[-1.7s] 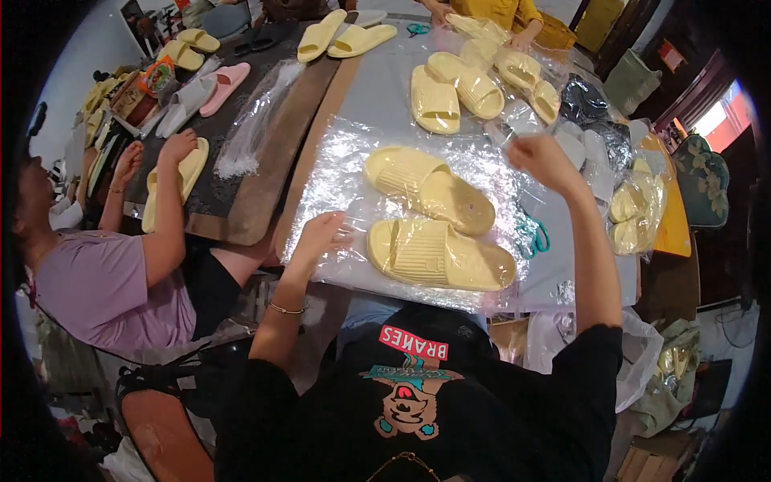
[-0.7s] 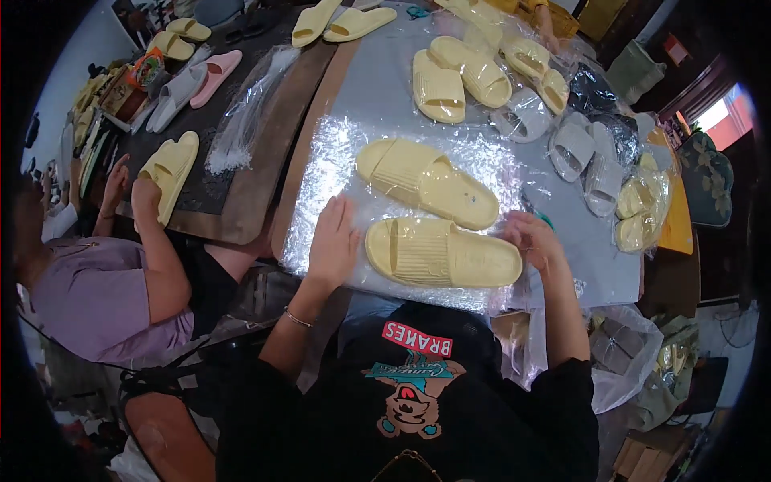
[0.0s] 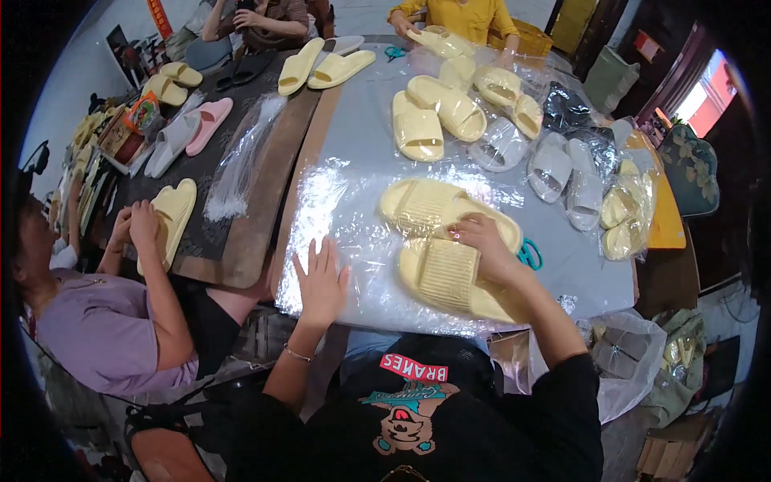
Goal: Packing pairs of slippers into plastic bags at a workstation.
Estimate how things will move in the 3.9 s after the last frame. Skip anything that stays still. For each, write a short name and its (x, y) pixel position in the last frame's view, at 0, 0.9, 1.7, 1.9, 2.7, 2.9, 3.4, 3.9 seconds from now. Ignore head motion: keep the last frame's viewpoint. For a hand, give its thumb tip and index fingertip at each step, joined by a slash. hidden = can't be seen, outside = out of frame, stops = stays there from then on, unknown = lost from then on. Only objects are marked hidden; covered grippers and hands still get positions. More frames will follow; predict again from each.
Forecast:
pair of yellow slippers: (455, 247) (414, 239) (423, 248) (419, 260) (426, 253) stops
left hand: (345, 271)/(331, 244) (351, 219)/(339, 191) (323, 201)/(325, 180) (324, 206)/(314, 185) (433, 247)/(425, 216) (435, 251)/(430, 223) unknown
right hand: (462, 258)/(447, 238) (416, 236)/(413, 219) (442, 261)/(420, 244) (431, 263)/(425, 241) (459, 214)/(465, 209) (460, 215)/(465, 214) (464, 210)/(467, 210) (463, 208)/(467, 207)

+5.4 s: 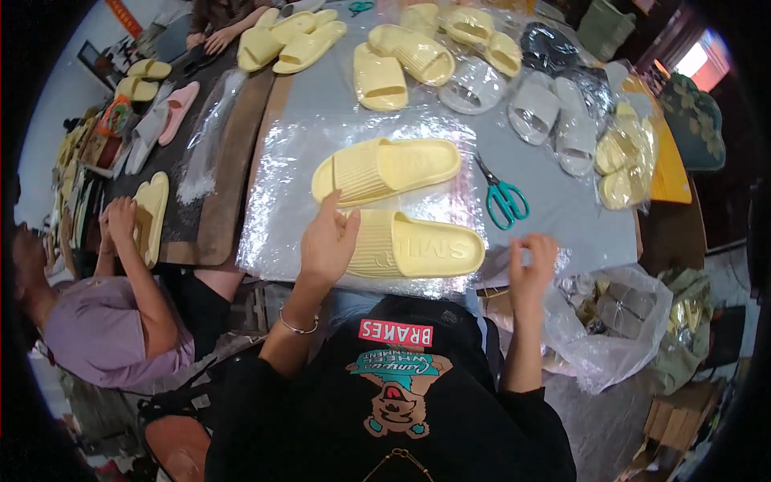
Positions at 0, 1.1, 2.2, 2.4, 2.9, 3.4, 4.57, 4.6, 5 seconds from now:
pair of yellow slippers: (398, 207) (229, 161) (140, 218) stops
pair of light gray slippers: (554, 118) (554, 118) (551, 121) (552, 115) (492, 66) (398, 159) (373, 167) (365, 161) (376, 176)
clear plastic slipper bag: (554, 122) (554, 122) (553, 126) (554, 119) (494, 77) (393, 163) (381, 171) (375, 164) (383, 179)
left hand: (356, 217)/(338, 196) (239, 110)/(228, 126) unknown
right hand: (509, 246)/(519, 243) (432, 200)/(441, 197) (578, 165)/(579, 163) (580, 152)/(578, 147) (530, 106)/(510, 97) (310, 212)/(313, 195) (453, 134)/(446, 140) (444, 111)/(433, 120) (457, 147)/(442, 145)

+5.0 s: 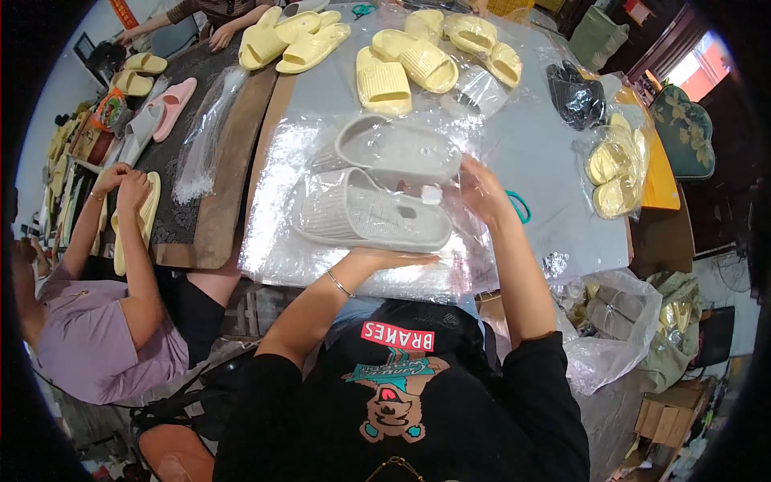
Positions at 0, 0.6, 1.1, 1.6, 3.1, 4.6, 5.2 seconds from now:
pair of light gray slippers: (381, 181) (379, 198) (379, 198) (379, 198) (354, 210) (396, 202) (396, 203)
clear plastic slipper bag: (388, 184) (389, 200) (382, 202) (381, 199) (368, 200) (365, 207) (365, 207)
left hand: (430, 256)/(435, 227) (321, 217)/(311, 184) (295, 210)/(286, 197) (292, 199)/(289, 207) (317, 229)/(311, 199) (328, 224)/(319, 193) (409, 235)/(413, 204)
right hand: (461, 154)/(446, 152) (468, 201)/(484, 214) (484, 194)/(467, 189) (457, 179)/(453, 169) (342, 204)/(345, 192) (394, 186)/(407, 184) (430, 255)/(430, 241)

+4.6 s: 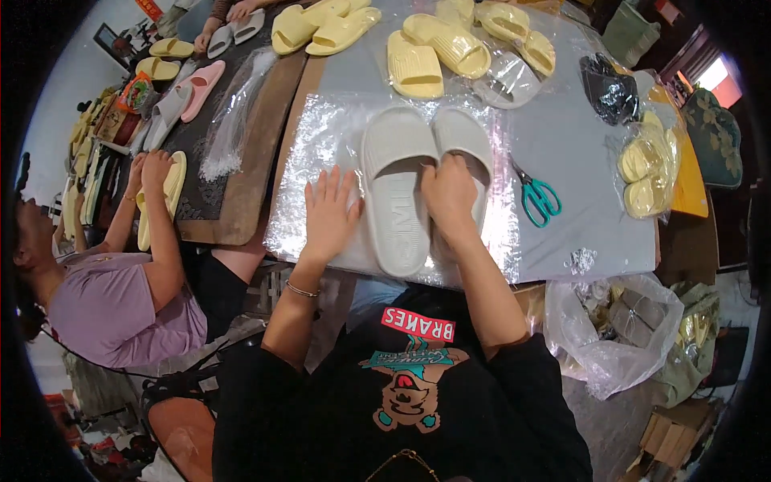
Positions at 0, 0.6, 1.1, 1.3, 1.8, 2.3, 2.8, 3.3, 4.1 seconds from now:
pair of light gray slippers: (426, 184) (426, 186) (426, 186) (426, 186) (426, 186) (426, 186) (426, 186) (418, 184) (266, 145)
left hand: (357, 203)/(349, 172) (438, 219)/(444, 187) (436, 220)/(440, 188) (436, 219)/(440, 187) (434, 220)/(438, 189) (428, 221)/(434, 188) (427, 220)/(431, 186) (427, 198)/(414, 165) (315, 145)/(292, 124)
right hand: (426, 169)/(439, 168) (458, 241)/(459, 227) (456, 237)/(457, 230) (457, 233)/(461, 230) (507, 245)/(510, 241) (582, 260)/(583, 261) (589, 257)/(598, 256) (482, 228)/(484, 206) (476, 230)/(476, 211)

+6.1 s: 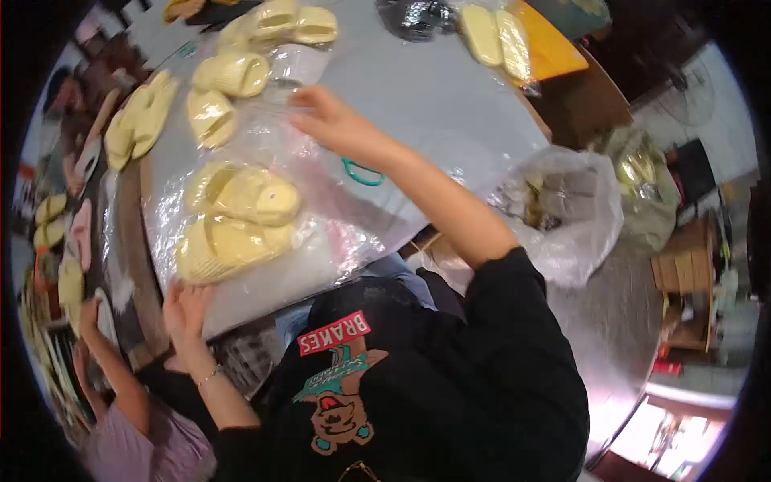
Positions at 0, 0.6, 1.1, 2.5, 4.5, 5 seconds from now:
bagged pair of yellow slippers: (237, 222) (250, 198) stops
large translucent white sack: (548, 214) (544, 221) (505, 232) (515, 240) stops
bagged pair of black slippers: hidden hidden (532, 225) (501, 236) hidden (351, 45)
bagged pair of light gray slippers: (569, 195) (569, 195) (569, 195) (569, 195) hidden (438, 54)
left hand: (169, 282)/(180, 264) (410, 212)/(411, 169) (489, 174)/(507, 141) (484, 176)/(511, 150) (496, 177)/(510, 148) (501, 174)/(510, 150)
right hand: (297, 109)/(293, 87) (505, 270)/(515, 252) (451, 319)/(449, 314) (499, 249)/(488, 238) unknown

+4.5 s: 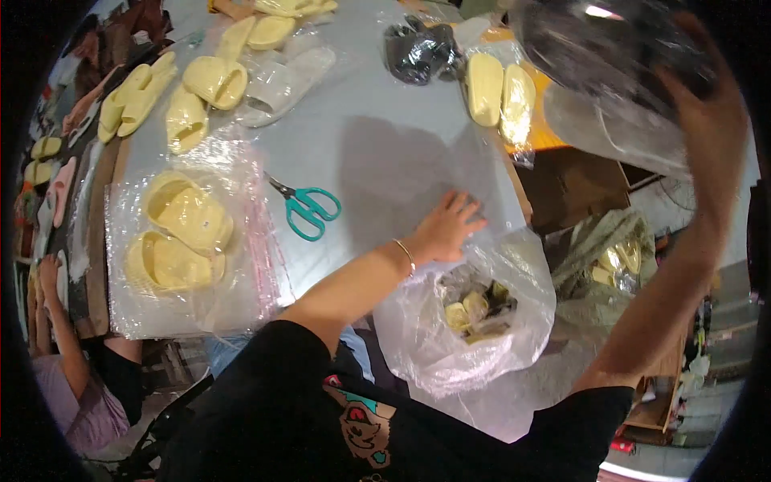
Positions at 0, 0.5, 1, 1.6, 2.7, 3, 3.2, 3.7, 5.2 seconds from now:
bagged pair of black slippers: hidden (327, 75) (334, 107) stops
bunch of bagged gray slippers: hidden hidden hidden hidden hidden (485, 295) (507, 313) (651, 222) (327, 70)
left hand: (456, 248)/(480, 219) (462, 247)/(479, 222) (453, 248)/(484, 224) (450, 251)/(484, 224) (452, 256)/(486, 224) (450, 249)/(479, 218) (459, 249)/(486, 221) (459, 242)/(459, 210) (432, 263)/(437, 215)

